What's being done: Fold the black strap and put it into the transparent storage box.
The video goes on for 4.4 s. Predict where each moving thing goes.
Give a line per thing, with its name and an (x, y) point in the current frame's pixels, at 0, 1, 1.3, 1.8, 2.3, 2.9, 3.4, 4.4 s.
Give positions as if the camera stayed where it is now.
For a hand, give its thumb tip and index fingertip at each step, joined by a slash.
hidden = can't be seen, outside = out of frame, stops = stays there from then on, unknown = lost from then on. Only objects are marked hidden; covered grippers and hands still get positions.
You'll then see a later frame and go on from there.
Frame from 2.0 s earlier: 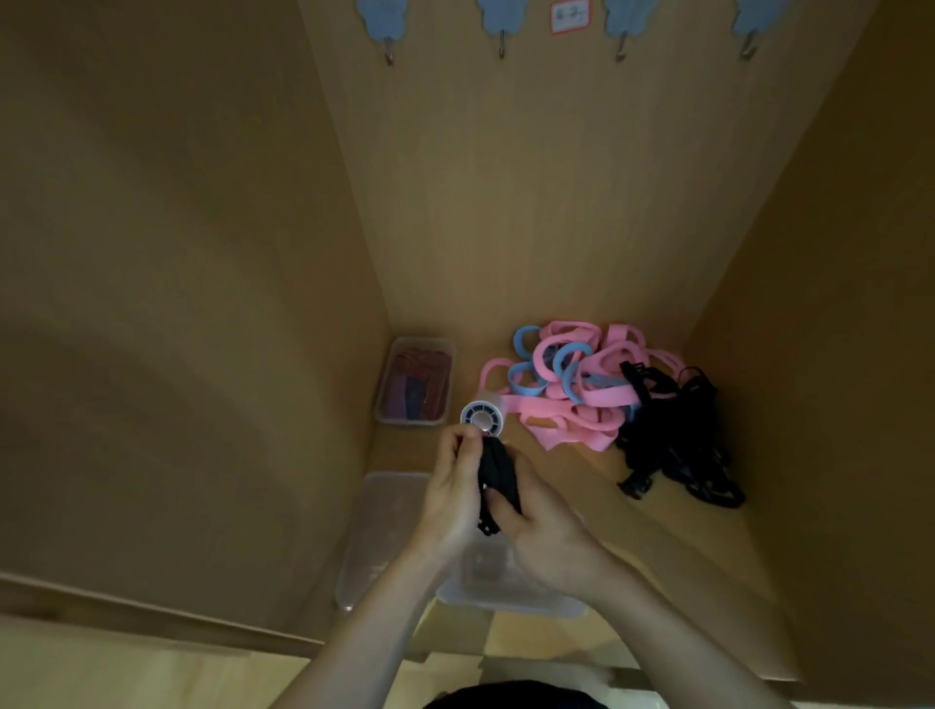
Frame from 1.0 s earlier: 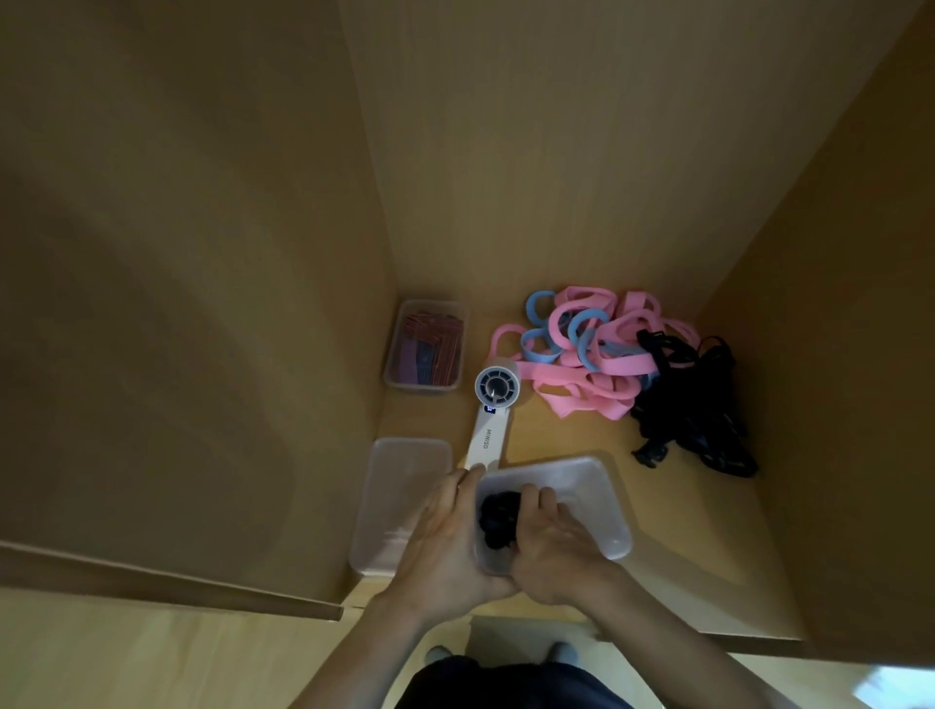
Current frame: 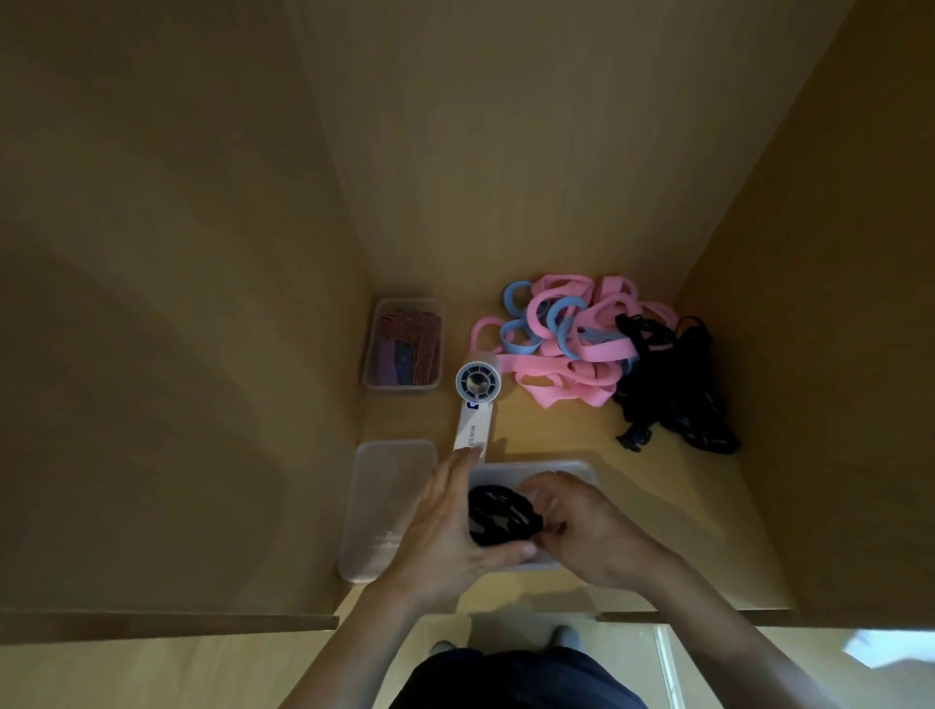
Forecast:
black strap: (503, 515) (590, 534) (590, 534) (590, 534) hidden hidden hidden hidden
black strap with hooks: hidden (675, 384) (706, 377) (762, 263) (729, 269) (762, 284) (735, 304) (868, 17)
transparent storage box: (530, 512) (615, 519) stops
left hand: (535, 545)/(484, 441) (557, 460)/(572, 439) (589, 425)/(613, 417) (687, 302)/(691, 281) (697, 208)/(709, 235) (728, 261)/(725, 250) (775, 203)/(744, 236) outside
right hand: (534, 529)/(516, 489) (691, 379)/(700, 394) (735, 304)/(746, 312) (870, 56)/(892, 64) (803, 139)/(798, 164) (784, 262)/(777, 247) (805, 251)/(778, 231) (851, 125)/(844, 153)

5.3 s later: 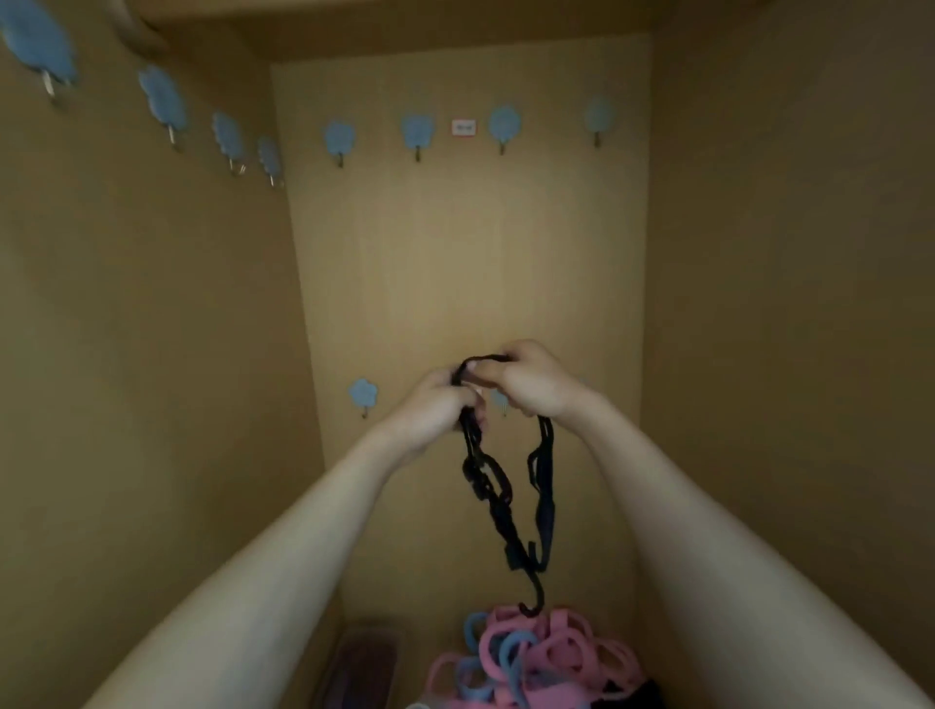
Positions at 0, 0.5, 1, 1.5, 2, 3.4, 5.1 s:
black strap with hooks: (494, 468) (475, 457) (483, 483) (484, 526) (475, 515) (478, 591) (470, 617)
left hand: (475, 404)/(492, 390) (504, 346)/(485, 360) (420, 412)/(427, 401) (438, 583)/(434, 524) (478, 539)/(478, 541) (466, 553)/(470, 529) (444, 663)/(441, 655)
right hand: (468, 363)/(486, 379) (477, 441)/(481, 421) (465, 523)/(483, 519) (503, 529)/(506, 525) (507, 517)/(528, 515) (519, 574)/(516, 552) unknown

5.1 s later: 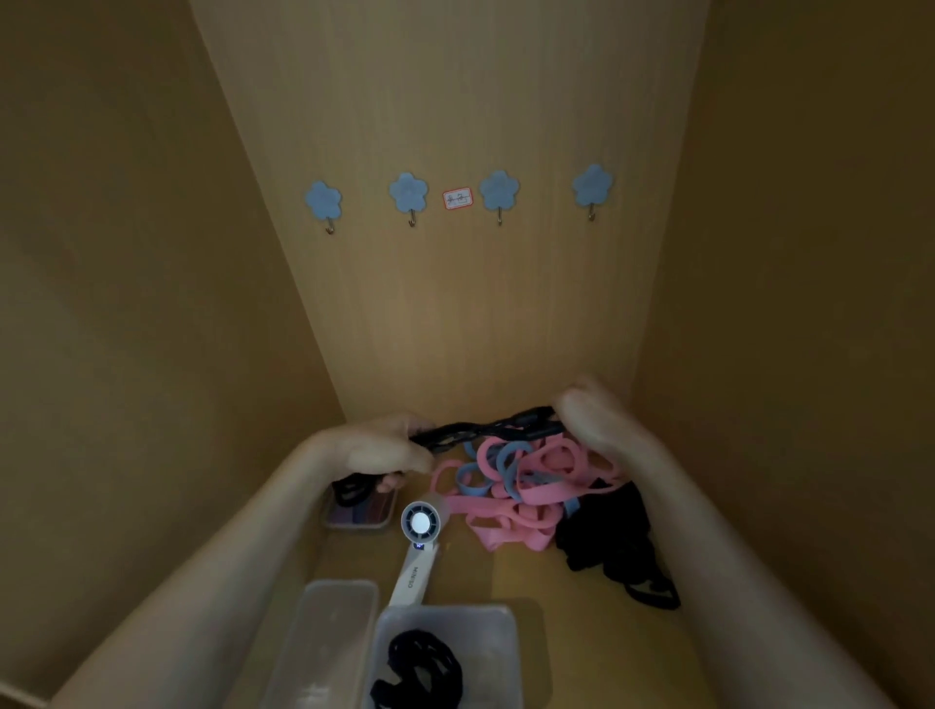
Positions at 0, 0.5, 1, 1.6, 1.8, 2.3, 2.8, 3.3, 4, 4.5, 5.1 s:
black strap with hooks: (460, 433) (454, 426) (458, 427) (472, 435) (467, 452) (490, 463) (521, 495) (469, 498) (459, 555) (466, 639) (476, 657)
left hand: (434, 472)/(432, 465) (420, 438)/(411, 448) (436, 424)/(441, 422) (489, 412)/(498, 428) (483, 432)/(490, 429) (497, 406)/(490, 430) (548, 448)/(571, 497) (495, 530)/(499, 531) (473, 629)/(447, 510) outside/(437, 586) outside/(461, 628)

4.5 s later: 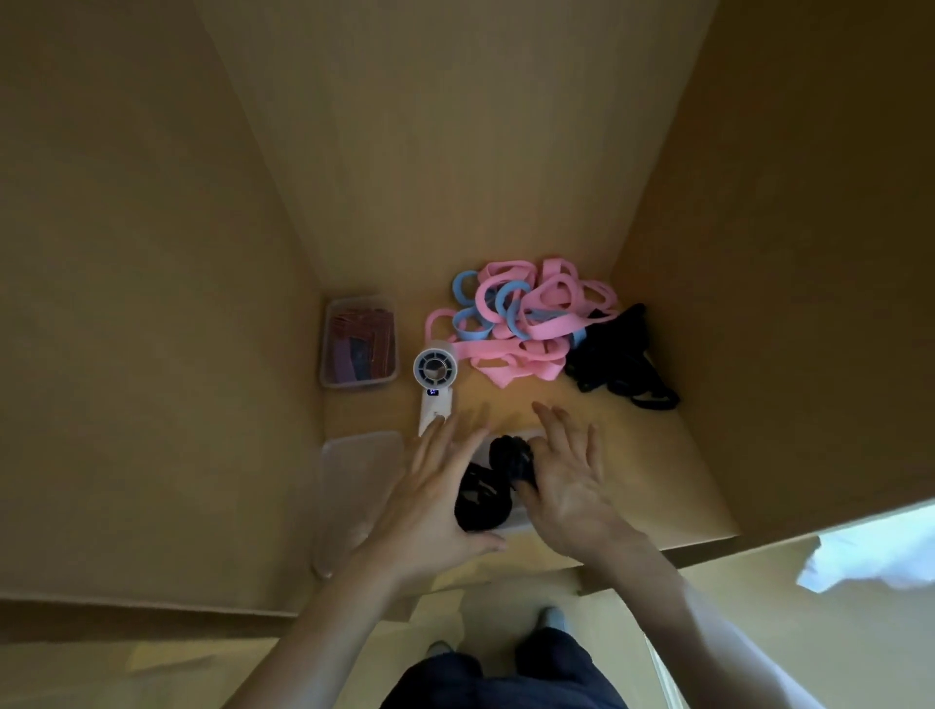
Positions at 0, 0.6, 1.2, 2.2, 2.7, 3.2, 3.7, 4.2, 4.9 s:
black strap with hooks: (513, 460) (521, 474) stops
transparent box lid: (356, 494) (356, 494) (356, 494) (356, 494) (361, 504) (355, 500) (353, 437) (499, 468) (500, 471)
left hand: (513, 539)/(490, 419) (509, 527)/(508, 452) (521, 527)/(506, 453) (378, 585)/(379, 552) (382, 592)/(380, 585) (367, 559)/(358, 532) (357, 495)/(341, 476) (447, 488)/(425, 437) (442, 473)/(427, 428)
right hand: (519, 474)/(523, 450) (517, 491)/(520, 443) (524, 480)/(520, 454) (424, 500)/(413, 495) (396, 573)/(402, 564) (391, 542)/(398, 548) (388, 529)/(399, 528) (561, 439)/(550, 418) (560, 466)/(564, 427)

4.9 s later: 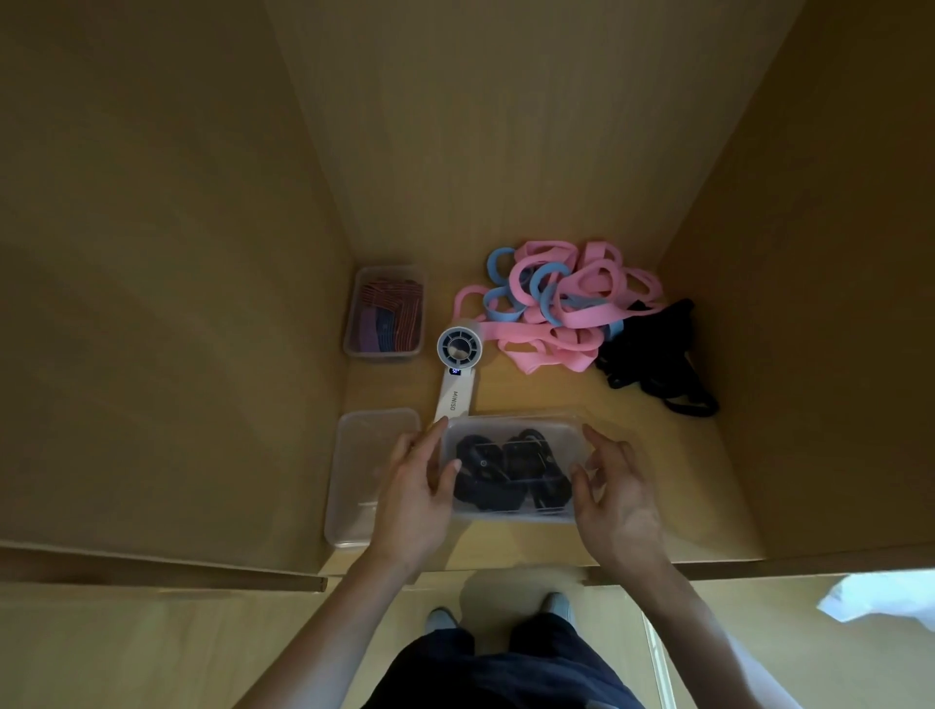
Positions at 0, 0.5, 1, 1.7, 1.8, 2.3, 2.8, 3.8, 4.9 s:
left hand: (455, 457)/(444, 410) (449, 458)/(440, 415) (455, 470)/(476, 427) (517, 473)/(486, 416) (519, 476)/(494, 418) (542, 527)/(499, 408) (533, 520)/(506, 407) (537, 520)/(510, 410) (444, 428)/(455, 419)
right hand: (578, 464)/(587, 424) (582, 467)/(580, 439) (585, 451)/(580, 447) (574, 464)/(557, 409) (577, 458)/(555, 407) (587, 445)/(571, 416) (581, 439)/(569, 409) (576, 419)/(566, 416) (581, 423)/(581, 422)

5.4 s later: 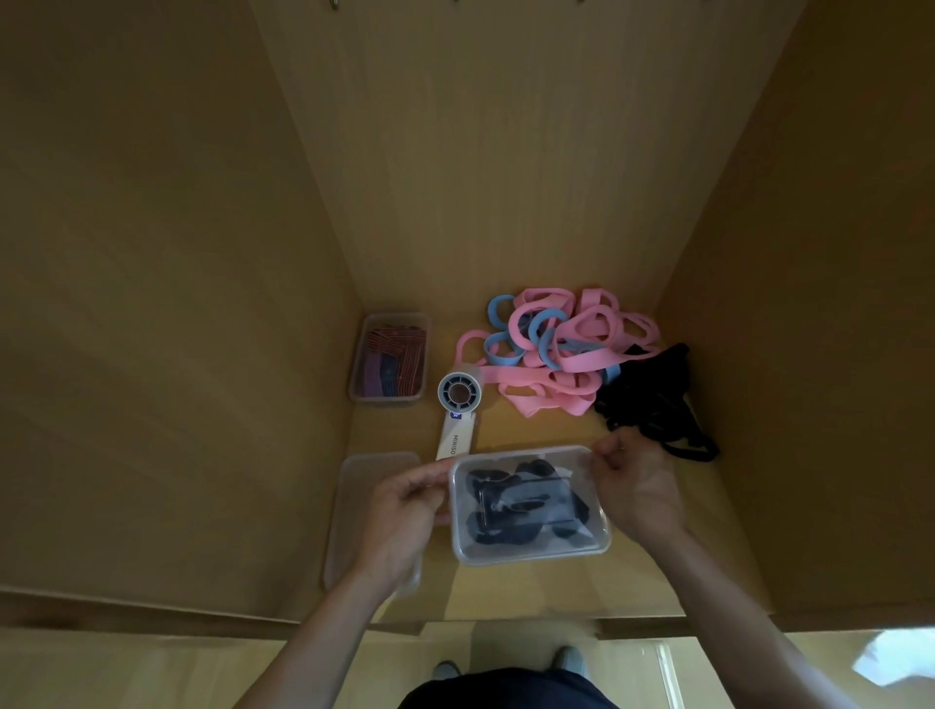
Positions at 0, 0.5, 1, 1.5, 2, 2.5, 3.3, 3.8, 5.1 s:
black strap: (498, 510) (493, 507) (493, 501) (497, 502) (488, 479) (478, 468) (387, 447) (373, 350) (385, 350)
black strap with hooks: (551, 498) (547, 500) (550, 496) (553, 492) (549, 472) (537, 456) (431, 395) (381, 320) (400, 320)
transparent storage box: (529, 506) (527, 504) (528, 499) (529, 495) (524, 473) (511, 459) (403, 419) (375, 341) (390, 335)
transparent box lid: (529, 501) (528, 499) (529, 495) (530, 491) (525, 467) (511, 454) (400, 415) (372, 332) (388, 328)
empty transparent storage box: hidden hidden hidden hidden (524, 514) (524, 514) (524, 514) (524, 514) (551, 497)
left hand: (444, 489)/(471, 465) (458, 490)/(474, 466) (451, 478)/(455, 470) (448, 456)/(455, 457) (441, 437)/(447, 465) (430, 426)/(435, 459) (333, 428)/(356, 435) (343, 365)/(374, 383) (564, 550)/(516, 447)
right hand: (595, 458)/(596, 456) (595, 461)/(596, 460) (589, 456)/(586, 455) (587, 437)/(587, 453) (586, 426)/(575, 442) (584, 418)/(583, 467) (443, 336)/(462, 370) (486, 332)/(479, 337) (601, 461)/(596, 439)

